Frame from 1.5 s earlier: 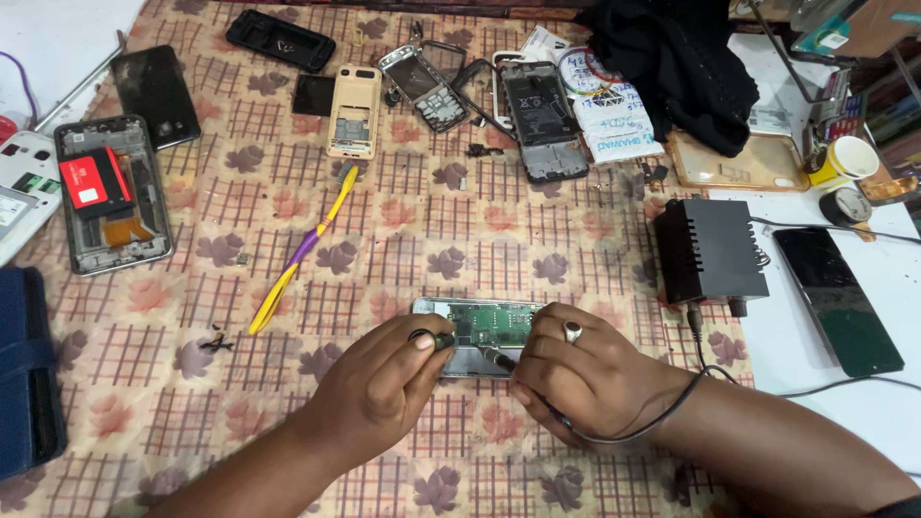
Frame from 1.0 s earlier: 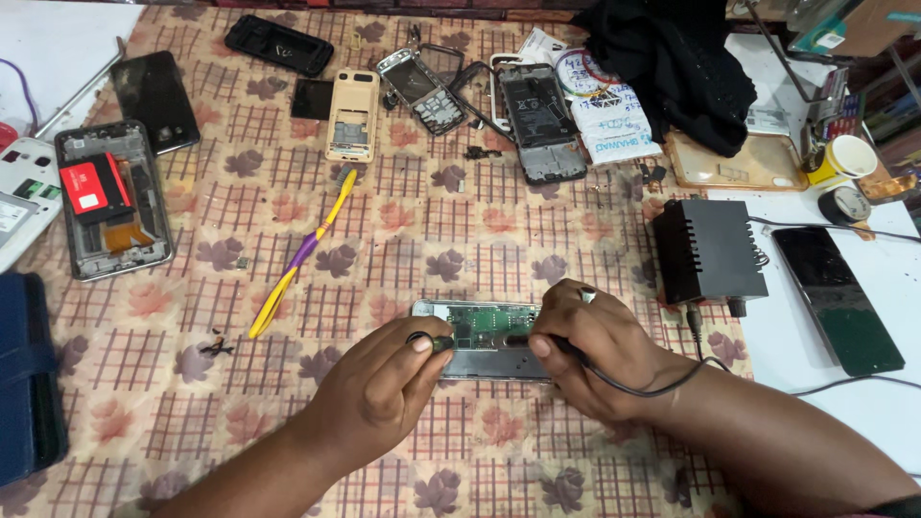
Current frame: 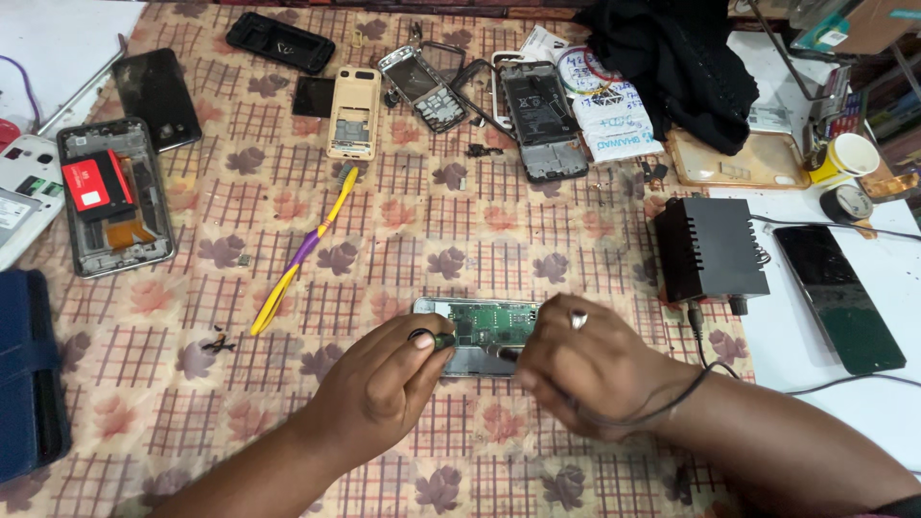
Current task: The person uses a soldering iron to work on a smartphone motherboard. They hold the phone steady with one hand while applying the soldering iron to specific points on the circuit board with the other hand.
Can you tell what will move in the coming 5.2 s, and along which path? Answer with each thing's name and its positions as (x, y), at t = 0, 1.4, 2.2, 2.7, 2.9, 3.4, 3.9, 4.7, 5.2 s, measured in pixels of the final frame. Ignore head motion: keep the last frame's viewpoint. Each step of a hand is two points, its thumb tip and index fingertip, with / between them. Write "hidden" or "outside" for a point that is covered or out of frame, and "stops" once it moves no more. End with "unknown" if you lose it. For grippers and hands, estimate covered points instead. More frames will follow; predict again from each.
black corded soldering iron: (527, 363) (540, 307) (538, 320) (555, 304) (556, 291) (579, 311) (592, 329) (591, 344) (569, 341)
green and black precision screwdriver: (437, 340) (437, 339) (437, 340) (443, 337) (442, 335) (439, 329) (443, 329) (443, 337) (426, 313)
left hand: (451, 355)/(424, 347) (451, 356)/(425, 346) (451, 356)/(425, 346) (457, 355)/(431, 336) (454, 354)/(429, 335) (451, 349)/(425, 331) (455, 352)/(430, 321) (453, 359)/(429, 334) (438, 334)/(407, 297)
right hand: (506, 368)/(521, 371) (541, 302)/(542, 293) (539, 312)/(543, 301) (565, 288)/(567, 282) (569, 275)/(565, 272) (586, 316)/(592, 296) (606, 338)/(608, 319) (598, 355)/(597, 341) (572, 348)/(575, 335)

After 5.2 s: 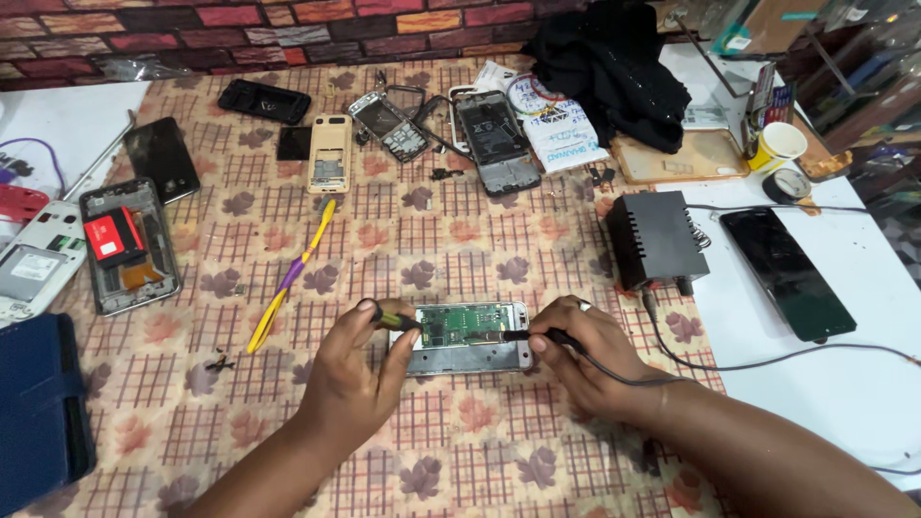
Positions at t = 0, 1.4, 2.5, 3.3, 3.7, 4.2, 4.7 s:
black corded soldering iron: (532, 335) (553, 333) (538, 330) (536, 335) (544, 321) stops
green and black precision screwdriver: (394, 319) (434, 327) (441, 323) stops
left hand: (410, 338)/(372, 305) (450, 349)/(423, 321) (456, 341)/(429, 318) stops
right hand: (535, 341)/(537, 329) (562, 342)/(558, 334) (550, 343)/(548, 328) (543, 349)/(544, 333) (554, 333)/(552, 318) stops

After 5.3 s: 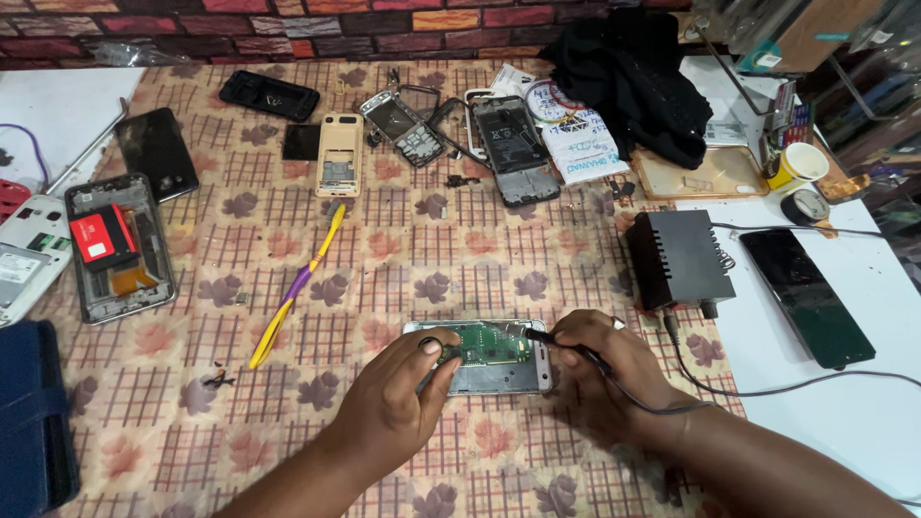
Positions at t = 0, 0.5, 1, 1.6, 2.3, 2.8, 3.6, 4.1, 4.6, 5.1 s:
black corded soldering iron: (554, 340) (552, 344) (554, 343) (562, 371) (528, 375) (521, 349) (582, 263) (581, 270) (567, 287) (564, 282)
green and black precision screwdriver: (445, 350) (448, 351) (441, 348) (423, 339) (379, 296) (378, 286) (409, 276) (423, 283) (432, 282) (440, 285)
opened smartphone with green motherboard: (478, 357) (478, 357) (478, 357) (478, 357) (478, 357) (478, 357) (494, 334) (494, 316) (499, 311) (499, 309)
left hand: (456, 367)/(433, 351) (459, 368)/(433, 351) (454, 367)/(428, 335) (439, 362)/(396, 328) (398, 309)/(331, 267) (399, 296)/(332, 260) (436, 294)/(376, 252) (440, 303)/(395, 272) (447, 298)/(415, 266) (456, 303)/(450, 285)
right hand: (566, 351)/(565, 334) (563, 358)/(557, 341) (562, 361)/(557, 340) (555, 419)/(576, 373) (539, 399)/(533, 382) (533, 379)/(528, 356) (584, 276)/(596, 257) (584, 283)/(588, 265) (564, 297)/(577, 279) (564, 293)/(570, 275)

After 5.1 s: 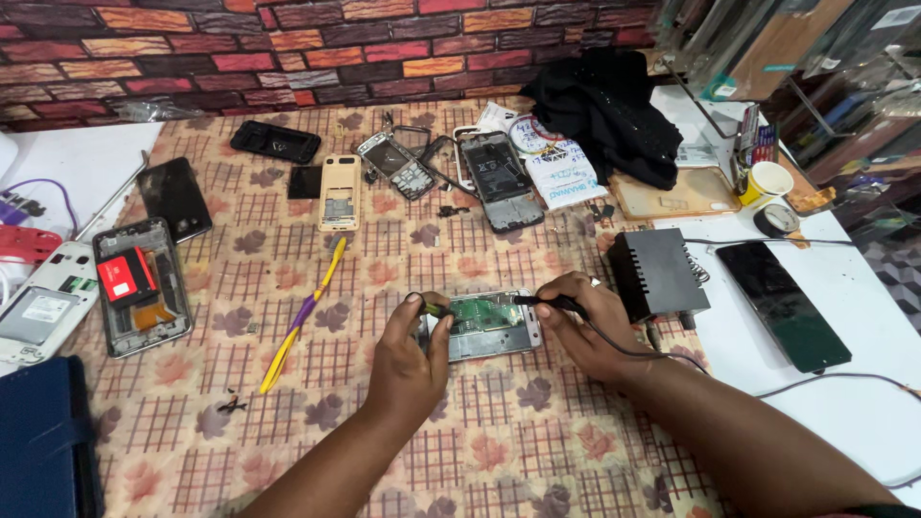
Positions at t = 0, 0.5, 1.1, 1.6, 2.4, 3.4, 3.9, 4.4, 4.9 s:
left hand: (447, 324)/(441, 308) (446, 326)/(438, 309) (449, 324)/(437, 307) (450, 323)/(435, 303) (450, 323)/(442, 305) (449, 317)/(443, 302) (449, 318)/(425, 295) (449, 314)/(439, 302) (451, 313)/(444, 301)

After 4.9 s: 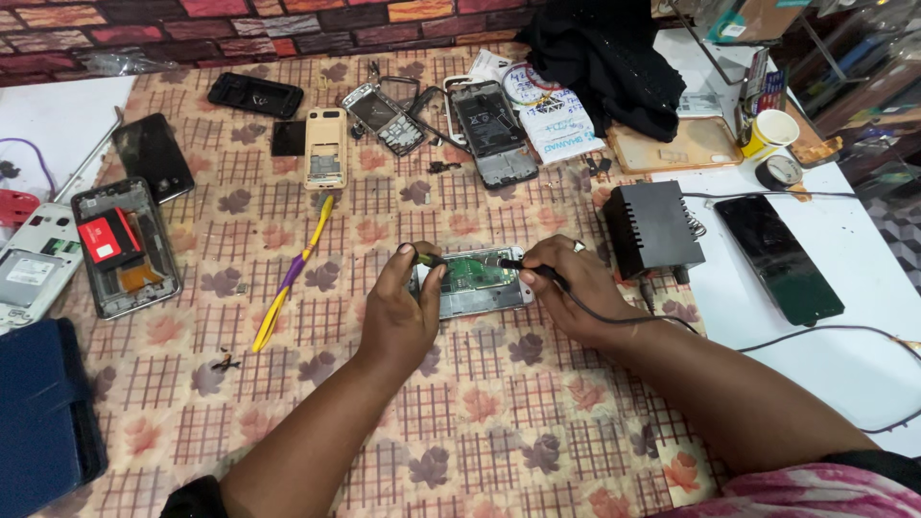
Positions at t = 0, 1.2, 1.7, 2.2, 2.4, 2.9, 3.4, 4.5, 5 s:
black corded soldering iron: (525, 266) (536, 247) (533, 250) (540, 246) stops
left hand: (441, 269)/(433, 257) (441, 273)/(427, 256) (439, 272)/(422, 253) (441, 274)/(414, 255) (441, 273)/(414, 254) (439, 272)/(413, 251) (438, 273)/(411, 247) (438, 271)/(429, 257) (442, 273)/(413, 250)
right hand: (525, 277)/(532, 261) (537, 251)/(543, 239) (535, 253)/(541, 239) (545, 249)/(549, 238) (542, 249)/(548, 238) (541, 252)/(546, 239) (543, 246)/(547, 237) (542, 249)/(548, 237) (542, 240)/(549, 229)

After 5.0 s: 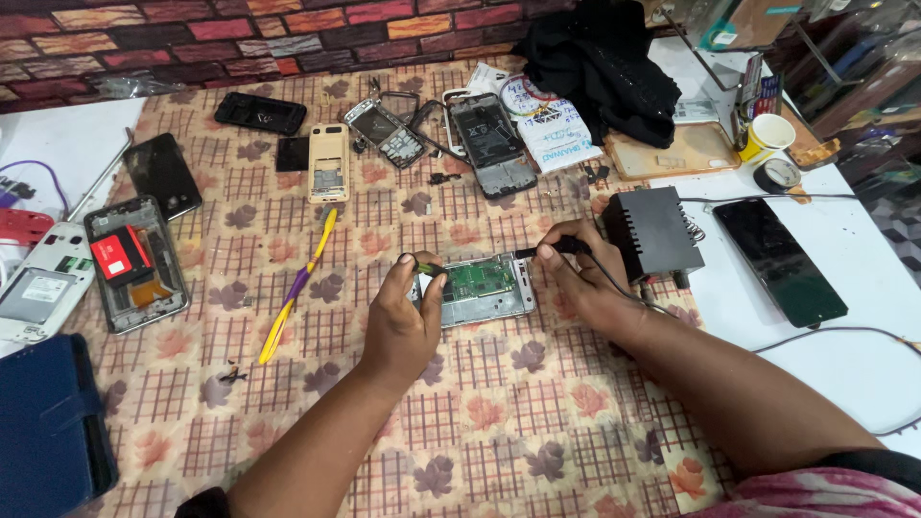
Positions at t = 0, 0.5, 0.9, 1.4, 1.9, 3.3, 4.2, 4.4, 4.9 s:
right hand: (539, 247)/(546, 236) (547, 245)/(553, 233) (550, 234)/(555, 228) (559, 233)/(559, 231) stops

